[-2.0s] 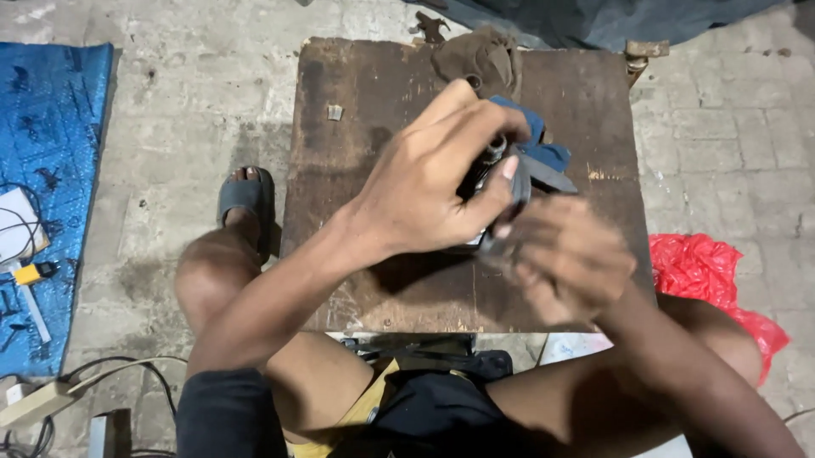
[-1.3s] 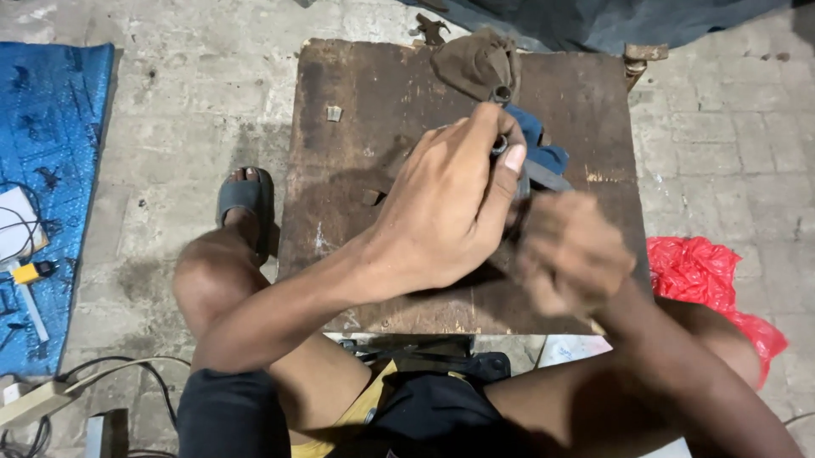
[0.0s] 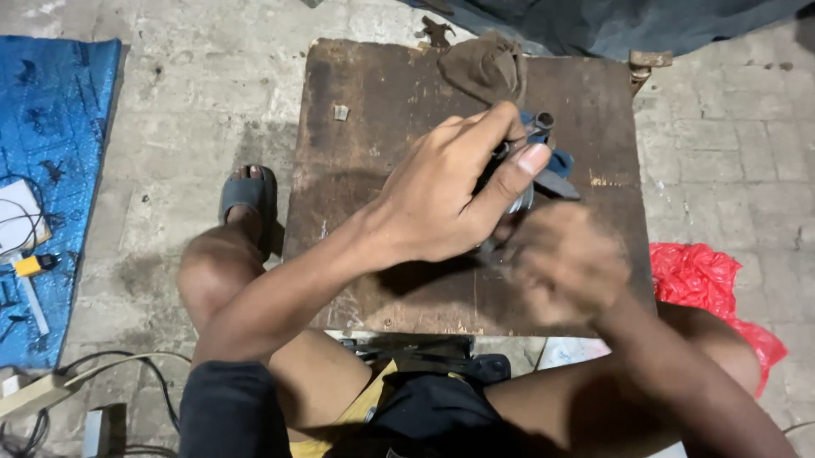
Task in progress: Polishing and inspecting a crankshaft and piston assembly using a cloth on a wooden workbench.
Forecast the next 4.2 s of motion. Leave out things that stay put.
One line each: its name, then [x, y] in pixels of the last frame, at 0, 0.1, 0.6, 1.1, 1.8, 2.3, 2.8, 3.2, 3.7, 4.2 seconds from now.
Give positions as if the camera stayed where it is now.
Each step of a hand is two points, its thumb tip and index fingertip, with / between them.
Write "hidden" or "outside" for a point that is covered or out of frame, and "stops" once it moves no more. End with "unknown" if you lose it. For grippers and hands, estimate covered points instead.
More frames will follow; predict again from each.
steel crankshaft with bearing and connecting rod: [503, 188] [499, 197] [497, 189] [495, 200] [487, 200] stops
small dark sandpaper piece: [494, 254] [530, 207] [486, 260] hidden hidden hidden [490, 256] [503, 248] [528, 194] [501, 242]
left hand: [535, 159]/[509, 169] [541, 161]/[515, 169] [530, 167]/[503, 168] [527, 159]/[502, 165] [526, 164]/[497, 165] [528, 166]/[496, 160] [520, 151]/[528, 141] [510, 146]/[545, 105] [525, 148]/[555, 104] [519, 143]/[552, 102]
right hand: [522, 260]/[515, 260] [549, 217]/[547, 208] [510, 277]/[503, 259] [549, 223]/[533, 232] [555, 218]/[531, 228] [528, 246]/[517, 251] [525, 262]/[510, 251] [536, 249]/[517, 242] [547, 202]/[542, 195] [522, 258]/[517, 244]

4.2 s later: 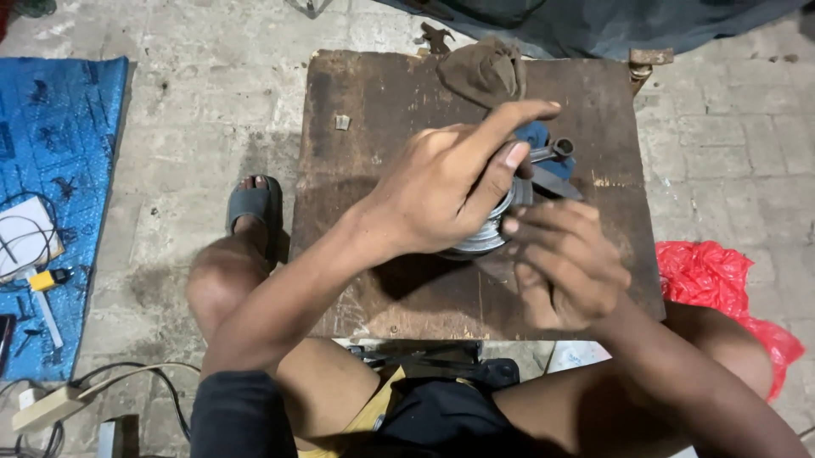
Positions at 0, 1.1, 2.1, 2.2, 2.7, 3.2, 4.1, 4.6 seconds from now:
small dark sandpaper piece: [503, 249] hidden hidden [524, 203] [497, 230] [517, 198] [500, 260] [524, 198]
left hand: [517, 152]/[549, 110] [517, 160]/[542, 133] [511, 144]/[529, 133] [516, 145]/[537, 125] [489, 125]/[496, 114] [492, 131]/[501, 119] [515, 140]/[517, 135] [507, 136]/[512, 129]
right hand: [525, 264]/[520, 251] [536, 247]/[523, 248] [538, 243]/[521, 244] [545, 205]/[542, 199] [515, 257]/[508, 245] [536, 210]/[533, 202] [541, 257]/[523, 255] [547, 204]/[540, 194]

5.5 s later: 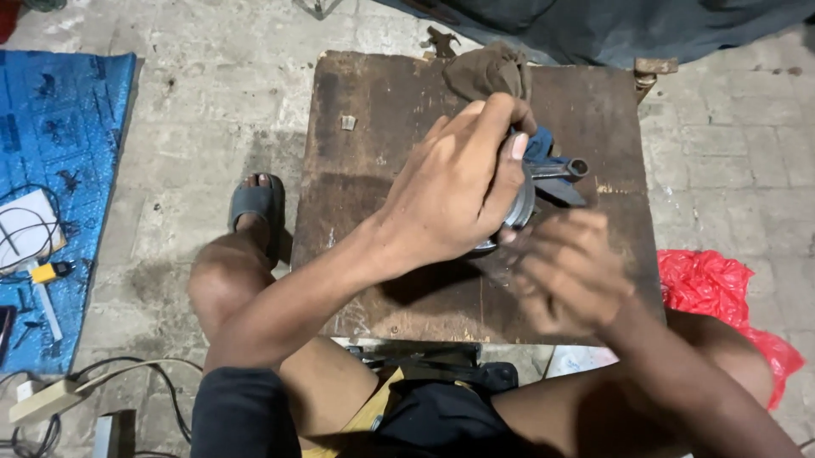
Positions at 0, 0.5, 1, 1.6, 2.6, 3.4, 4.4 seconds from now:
small dark sandpaper piece: [500, 260] [532, 200] hidden hidden [546, 239] [527, 223] [513, 252]
left hand: [518, 143]/[522, 139] [498, 137]/[509, 132] [507, 137]/[511, 131] [520, 147]/[526, 138] [521, 145]/[526, 139] [522, 143]/[525, 139] [521, 149]/[528, 142]
right hand: [532, 269]/[518, 266] [556, 207]/[549, 213] [522, 254]/[549, 258] [510, 263]/[522, 257] [556, 253]/[555, 236] [538, 227]/[533, 222] [533, 249]/[528, 233]

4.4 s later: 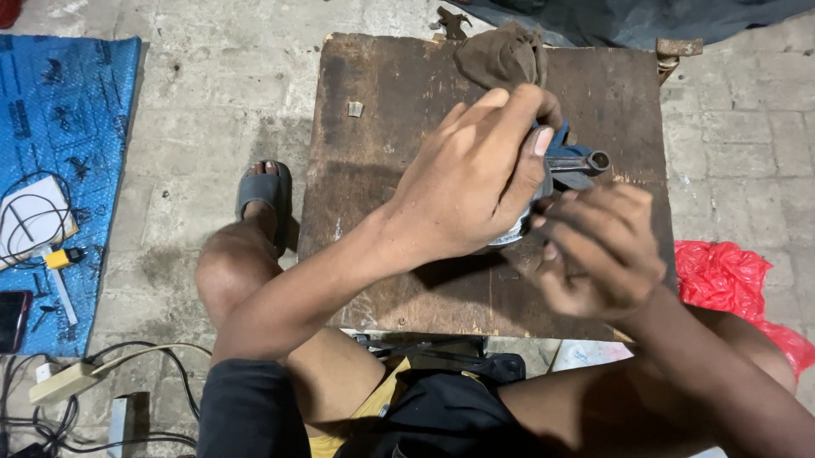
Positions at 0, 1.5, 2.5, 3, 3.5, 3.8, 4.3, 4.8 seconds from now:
left hand: [544, 140]/[550, 131] [545, 138]/[544, 135] [540, 137]/[546, 135] [539, 140]/[546, 131] [530, 135]/[531, 131] [532, 141]/[533, 147] [541, 146]/[532, 158] [543, 150]/[533, 158]
right hand: [550, 244]/[545, 228] [525, 257]/[527, 228] [523, 254]/[525, 225] [528, 252]/[521, 226] [520, 253]/[522, 227] [517, 254]/[525, 231] [519, 262]/[528, 243] [519, 266]/[529, 245]

